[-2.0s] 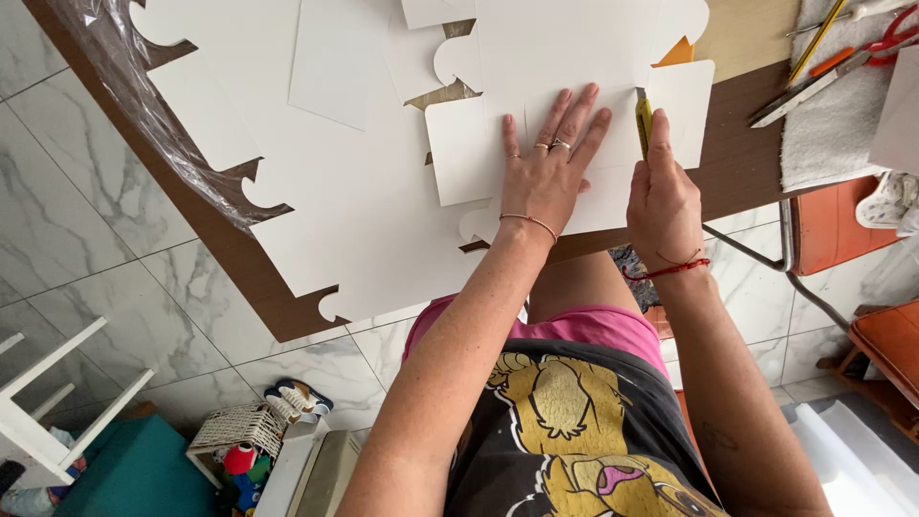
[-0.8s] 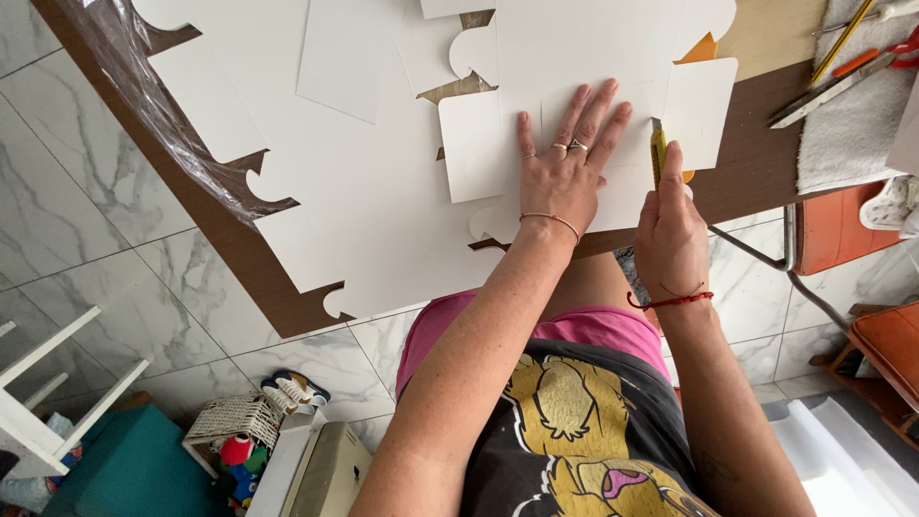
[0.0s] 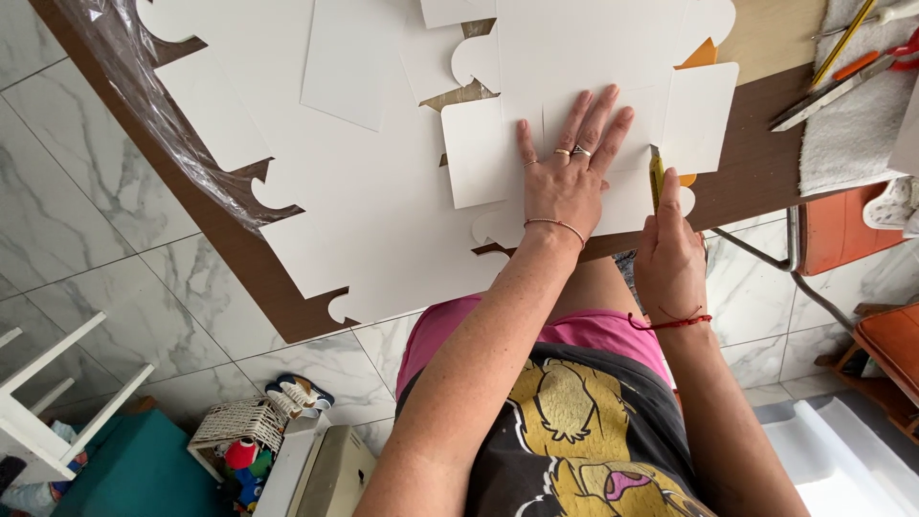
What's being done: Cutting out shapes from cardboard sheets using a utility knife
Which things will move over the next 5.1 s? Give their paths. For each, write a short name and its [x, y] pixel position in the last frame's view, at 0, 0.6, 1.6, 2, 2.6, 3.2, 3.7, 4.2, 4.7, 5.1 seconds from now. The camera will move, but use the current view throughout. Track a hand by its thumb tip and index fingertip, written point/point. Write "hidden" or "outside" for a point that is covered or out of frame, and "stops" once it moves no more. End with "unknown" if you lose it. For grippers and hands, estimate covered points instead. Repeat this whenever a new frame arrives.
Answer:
yellow utility knife: [656, 178] [653, 199] [749, 98] [751, 240] [676, 155] [650, 104] [647, 113] [648, 140] [648, 163] [650, 192]
large white cardboard box template: [595, 62] [595, 64] [593, 42] [726, 58] [733, 94] [721, 78] stops
left hand: [601, 182]/[630, 110] [600, 184]/[628, 109] [469, 142]/[443, 118] [520, 125]/[517, 134] [572, 166]/[578, 98] [602, 167]/[601, 74] [610, 168]/[604, 74] stops
right hand: [656, 222]/[673, 175] [650, 237]/[669, 194] [744, 133]/[724, 129] [725, 269]/[719, 260] [669, 193]/[695, 145] [653, 144]/[667, 88] [651, 156]/[664, 103] [650, 182]/[664, 131] [651, 205]/[665, 157] [654, 232]/[664, 186]

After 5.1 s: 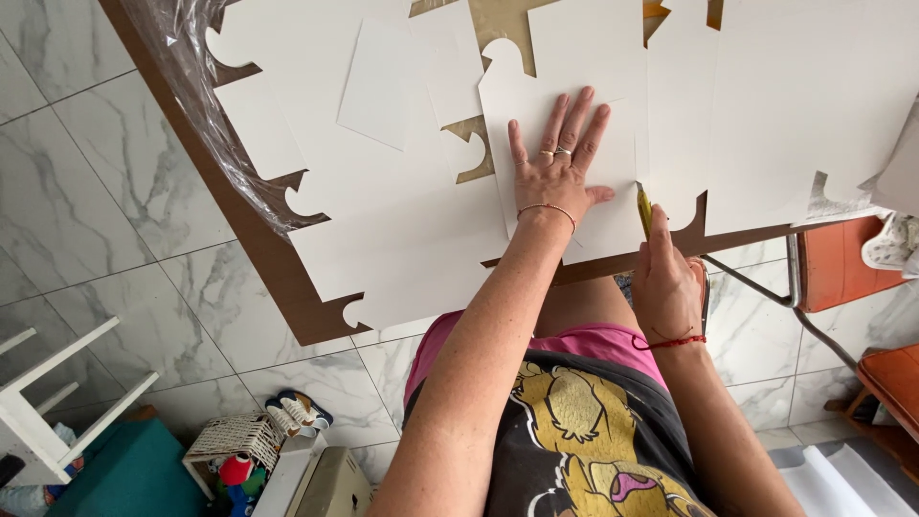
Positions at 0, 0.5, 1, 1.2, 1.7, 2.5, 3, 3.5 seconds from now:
yellow utility knife: [645, 214] [643, 225] [659, 231] [671, 225] [670, 157] [650, 122] [608, 116] [603, 116]
large white cardboard box template: [704, 118] [703, 118] [714, 114] [715, 116] [726, 103] [728, 100] [738, 122] [736, 120]
left hand: [613, 192]/[604, 109] [611, 192]/[603, 108] [602, 188]/[602, 107] [577, 164]/[575, 130] [580, 194]/[555, 162] [575, 147]/[559, 154] [585, 139]/[570, 156] [580, 141]/[568, 156]
right hand: [649, 250]/[657, 208] [646, 259]/[656, 222] [651, 260]/[658, 228] [670, 251]/[678, 251] [666, 164]/[652, 169] [668, 142]/[654, 114] [643, 118]/[615, 105] [637, 118]/[607, 108]

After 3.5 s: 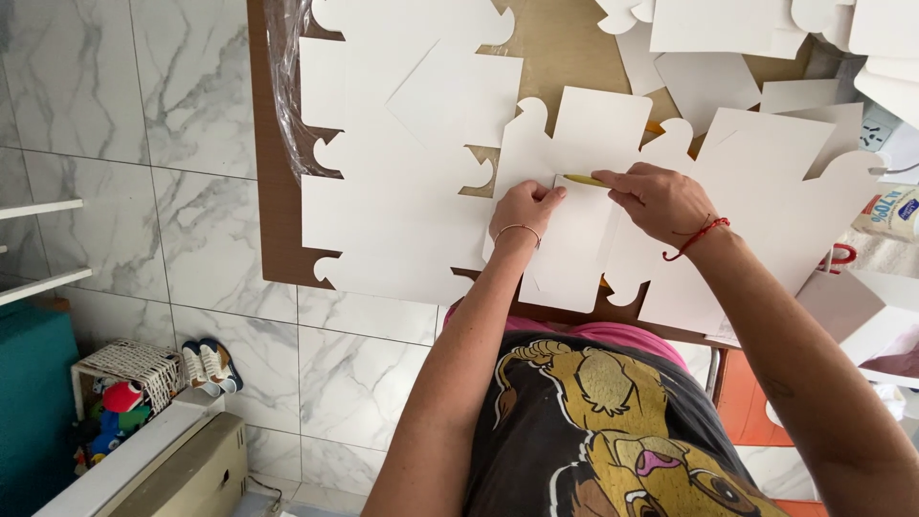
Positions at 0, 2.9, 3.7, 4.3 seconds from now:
yellow utility knife: [592, 181] [622, 97] [654, 177] [652, 176]
large white cardboard box template: [685, 223] [669, 145] [684, 205] [686, 205]
left hand: [568, 192]/[555, 203] [456, 137]/[453, 145] [575, 174]/[558, 178] [573, 172]/[559, 181]
right hand: [616, 193]/[597, 176] [610, 135]/[616, 157] [677, 198]/[671, 178] [683, 191]/[663, 174]

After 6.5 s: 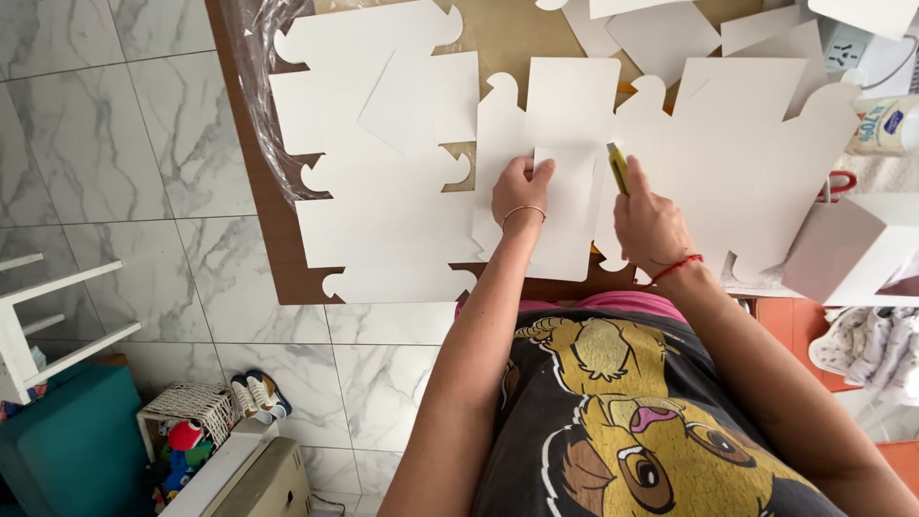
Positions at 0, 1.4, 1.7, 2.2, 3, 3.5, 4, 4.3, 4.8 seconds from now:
yellow utility knife: [619, 169] [601, 166] [599, 168] [635, 137] [621, 118] [594, 150] [606, 145] [607, 141] [624, 131]
left hand: [553, 165]/[541, 173] [551, 162]/[541, 171] [549, 162]/[541, 172] [550, 164]/[540, 170] [547, 172]/[539, 182] [541, 234]/[525, 169] [547, 254]/[522, 167] [549, 254]/[522, 166] [548, 232]/[531, 164]
right hand: [613, 204]/[619, 167] [602, 199]/[609, 164] [601, 202]/[609, 167] [626, 170]/[630, 170] [620, 142]/[619, 132] [581, 182]/[599, 169] [578, 180]/[598, 171] [578, 178]/[598, 171] [586, 164]/[609, 157]

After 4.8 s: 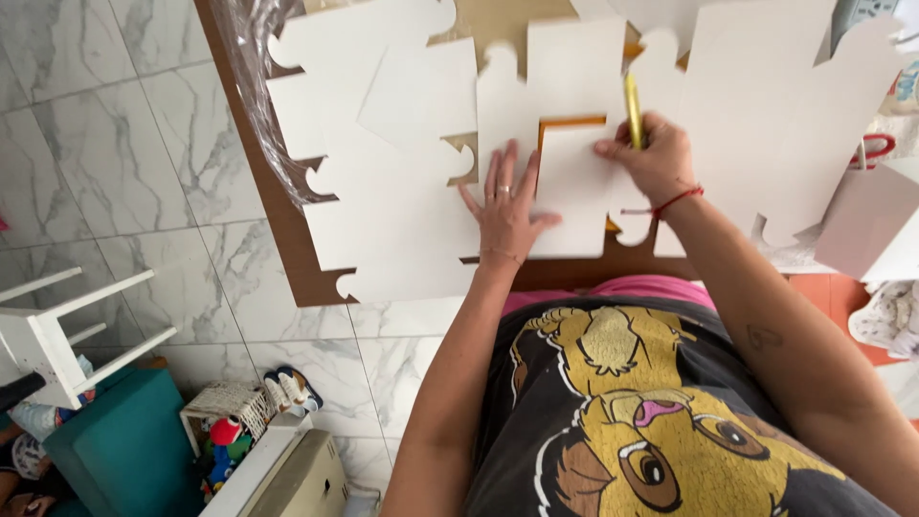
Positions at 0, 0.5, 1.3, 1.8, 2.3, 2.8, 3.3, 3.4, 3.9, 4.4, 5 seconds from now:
yellow utility knife: [633, 112] [659, 148] [566, 192] [563, 192] [586, 199] [550, 208] [537, 199] [535, 200] [538, 200] [539, 197] [582, 210]
large white cardboard box template: [681, 132] [697, 113] [686, 118] [684, 119] [688, 121] [660, 126] [645, 147] [648, 147] [648, 150] [650, 148] [659, 135]
left hand: [559, 222]/[536, 155] [552, 168]/[542, 174] [553, 171]/[541, 164] [552, 170]/[540, 164] [552, 172]/[541, 165] [553, 164]/[546, 157] [552, 160]/[539, 163] [551, 160]/[539, 163] stops
right hand: [595, 149]/[619, 140] [647, 168]/[658, 145] [591, 201]/[567, 183] [591, 198]/[562, 185] [610, 214]/[590, 189] [545, 235]/[558, 197] [534, 233]/[546, 196] [533, 233]/[546, 196] [532, 233]/[548, 197] [531, 237]/[547, 199] [577, 239]/[585, 198]

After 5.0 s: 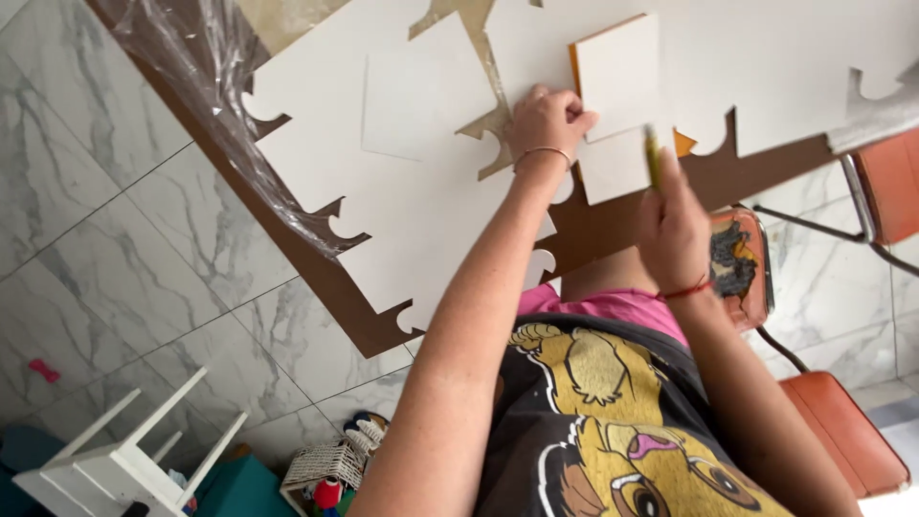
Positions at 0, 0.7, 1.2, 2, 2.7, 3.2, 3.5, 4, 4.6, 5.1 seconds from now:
yellow utility knife: [653, 158] [674, 146] [673, 149] [695, 149] [699, 147] [714, 131] [700, 119] stops
large white cardboard box template: [704, 43] [717, 42] [713, 44] [718, 36] [725, 40] [728, 28] [710, 34] [725, 37] stops
left hand: [590, 118]/[579, 124] [618, 123]/[576, 123] [622, 119]/[575, 121] [614, 118]/[577, 123] [622, 112]/[580, 125] [601, 109]/[580, 118] [608, 122]/[566, 120] [606, 108]/[574, 121] stops
right hand: [658, 192]/[653, 144] [679, 181]/[682, 134] [682, 184]/[683, 139] [699, 178]/[703, 140] [709, 176]/[706, 134] [738, 133]/[702, 122] [725, 125]/[693, 118] [725, 123]/[691, 122] stops

